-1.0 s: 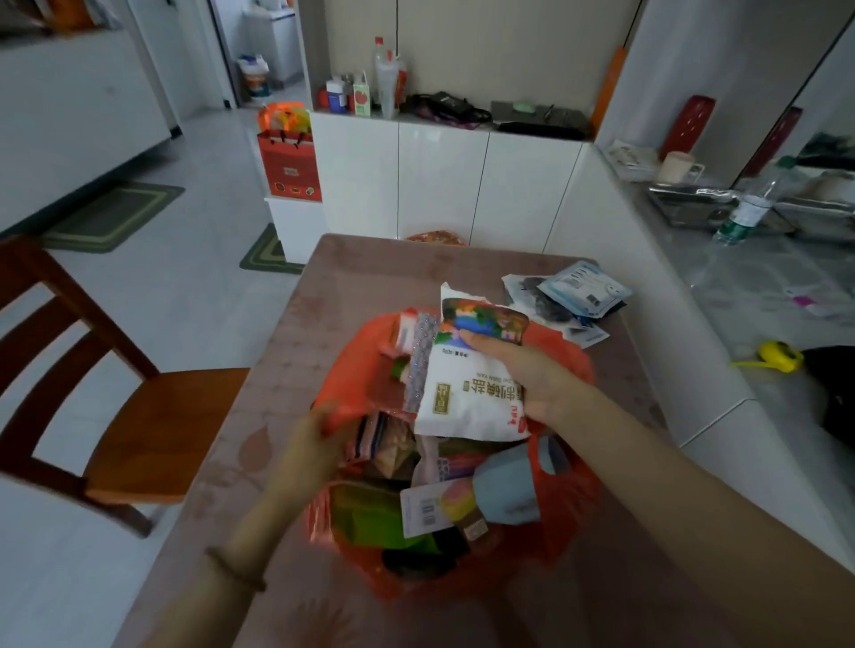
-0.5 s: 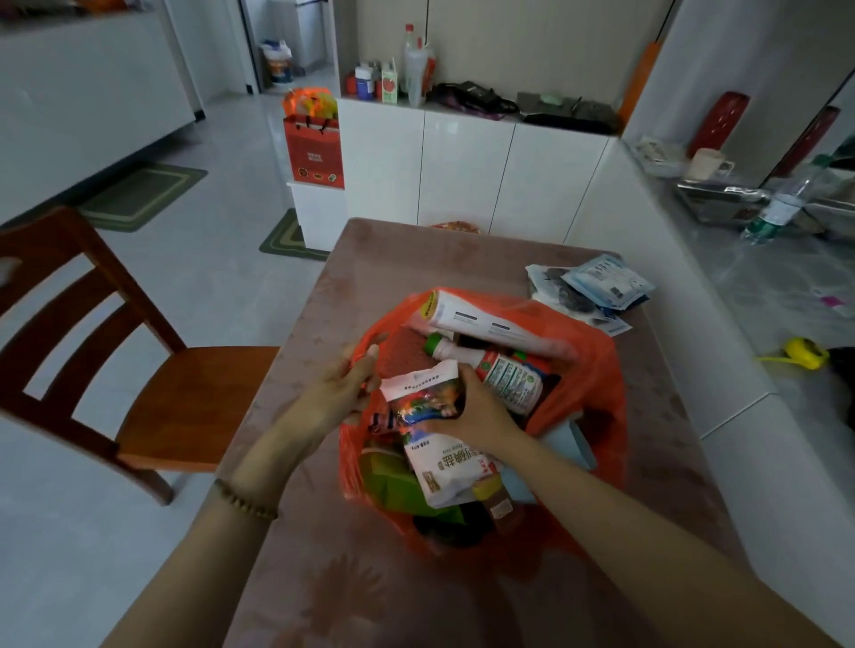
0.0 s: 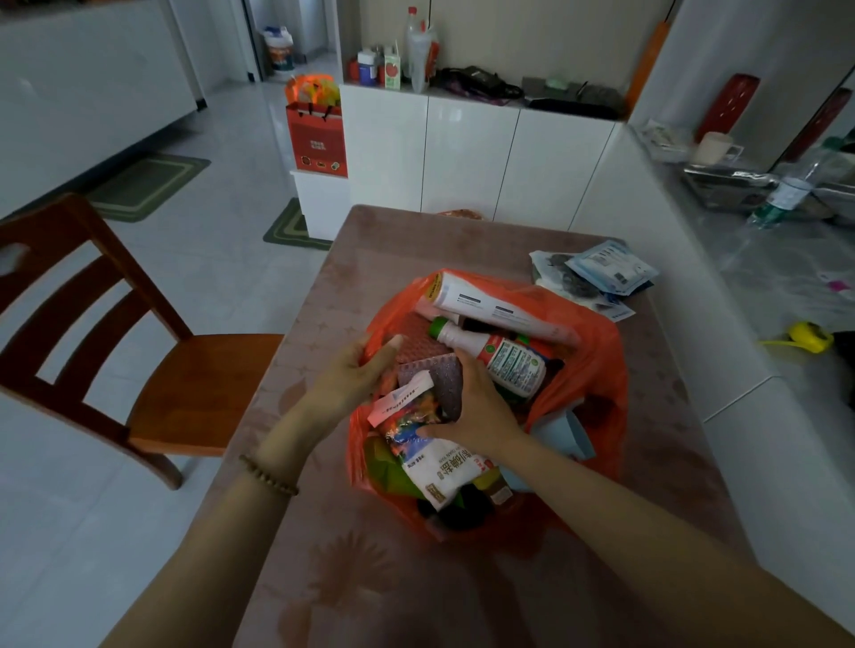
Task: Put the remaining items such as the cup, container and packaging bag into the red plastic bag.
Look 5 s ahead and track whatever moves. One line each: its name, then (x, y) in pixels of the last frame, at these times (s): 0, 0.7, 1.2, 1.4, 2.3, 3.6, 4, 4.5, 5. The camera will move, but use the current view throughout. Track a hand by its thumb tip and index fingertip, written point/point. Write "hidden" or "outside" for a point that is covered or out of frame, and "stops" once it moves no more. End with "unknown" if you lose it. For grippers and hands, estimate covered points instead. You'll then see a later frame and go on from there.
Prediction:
red plastic bag: (488, 401) (456, 424) stops
white printed pouch with scouring pads: (430, 438) (405, 463) stops
stack of blue and white packets: (594, 279) (594, 279) (594, 279) (594, 279) (572, 284) (634, 213) (593, 291) (542, 411) (492, 440)
left hand: (401, 338)/(401, 355) (475, 244)/(459, 268) (565, 224)/(549, 241) (564, 245)/(540, 263) (561, 264)/(550, 276) (626, 193)/(603, 206) (580, 259)/(555, 249) (429, 405)/(410, 390) (377, 411)/(376, 443)
right hand: (415, 427)/(457, 346) (538, 270)/(521, 260) (624, 242)/(619, 251) (622, 265)/(624, 271) (588, 282)/(595, 281) (655, 206)/(642, 208) (623, 268)/(600, 272) (569, 401)/(541, 387) (517, 434)/(500, 424)

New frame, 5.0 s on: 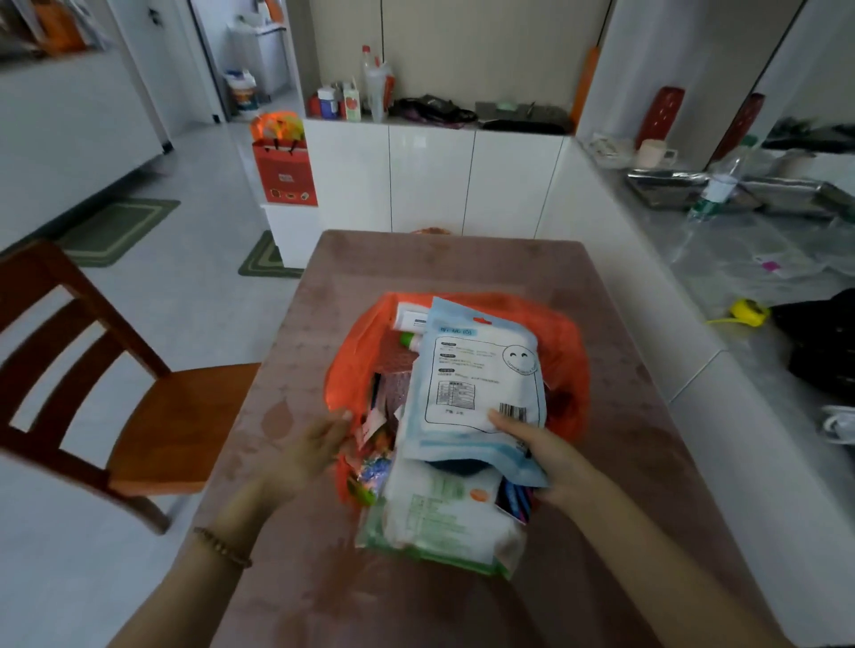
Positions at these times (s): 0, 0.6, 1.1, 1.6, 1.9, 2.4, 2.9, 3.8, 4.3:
red plastic bag: (448, 408) (436, 395) (444, 384) (455, 382) (471, 393) (470, 392) (468, 389) (464, 347) (466, 339)
stack of blue and white packets: (464, 428) (481, 365) (466, 348) (476, 358) (476, 358) (491, 353) (480, 391) (461, 315) (461, 315)
left hand: (355, 413)/(356, 443) (339, 263)/(337, 272) (357, 218)/(354, 229) (371, 220)/(374, 231) (470, 234)/(467, 224) (543, 355)/(520, 275) (530, 384)/(538, 326) (409, 126)/(418, 145) (391, 165)/(387, 143)
right hand: (484, 418)/(471, 413) (474, 360)/(465, 365) (463, 373)/(468, 389) (543, 389)/(545, 394) (564, 340)/(561, 342) (601, 257)/(612, 267) (597, 248)/(606, 255) (568, 131)/(599, 126) (564, 150)/(579, 139)

